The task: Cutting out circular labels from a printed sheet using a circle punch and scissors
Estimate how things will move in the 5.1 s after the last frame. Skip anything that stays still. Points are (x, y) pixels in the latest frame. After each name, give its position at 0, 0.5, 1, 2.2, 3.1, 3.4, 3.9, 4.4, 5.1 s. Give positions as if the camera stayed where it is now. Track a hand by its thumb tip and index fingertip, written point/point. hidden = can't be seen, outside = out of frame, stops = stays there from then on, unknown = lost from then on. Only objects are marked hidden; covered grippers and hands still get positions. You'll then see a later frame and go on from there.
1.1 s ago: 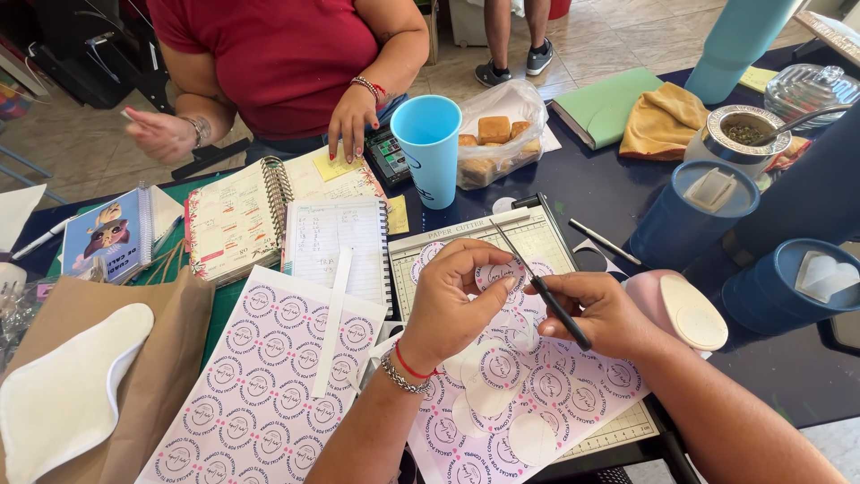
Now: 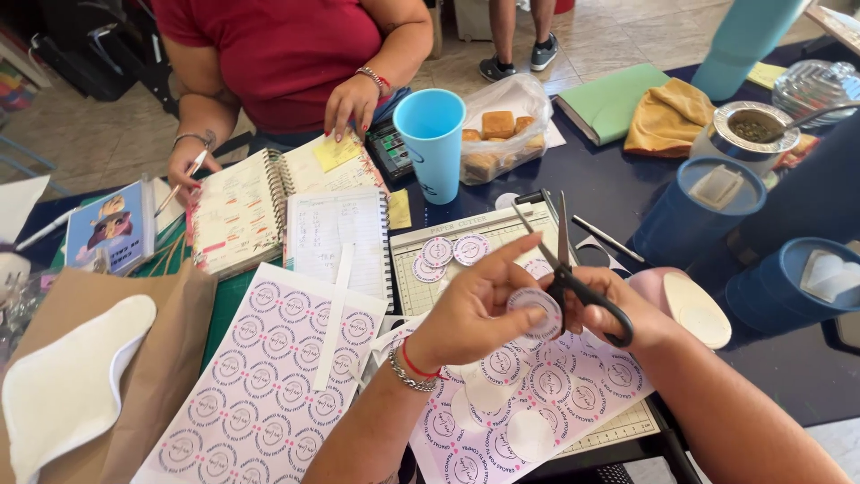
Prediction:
black-handled scissors: (567, 276) (569, 286) (595, 258) (556, 282) stops
round printed paper label: (535, 313) (535, 320) (532, 289) (520, 276) (515, 276) stops
left hand: (539, 315)/(534, 235) (537, 320)/(542, 253) (543, 284)/(538, 265) (522, 270)/(514, 255) stops
right hand: (591, 315)/(555, 301) (614, 323)/(566, 313) (564, 311)/(558, 263) (538, 332)/(540, 312) (545, 330)/(540, 293) stops

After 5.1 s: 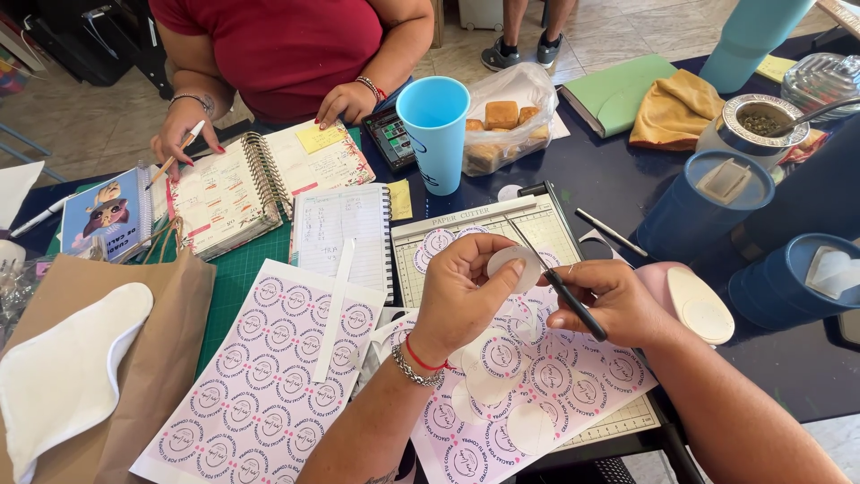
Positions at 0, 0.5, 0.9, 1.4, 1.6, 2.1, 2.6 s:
left hand: (523, 265)/(518, 248) (521, 261)/(515, 242) (521, 261)/(515, 241) (519, 264)/(502, 236) stops

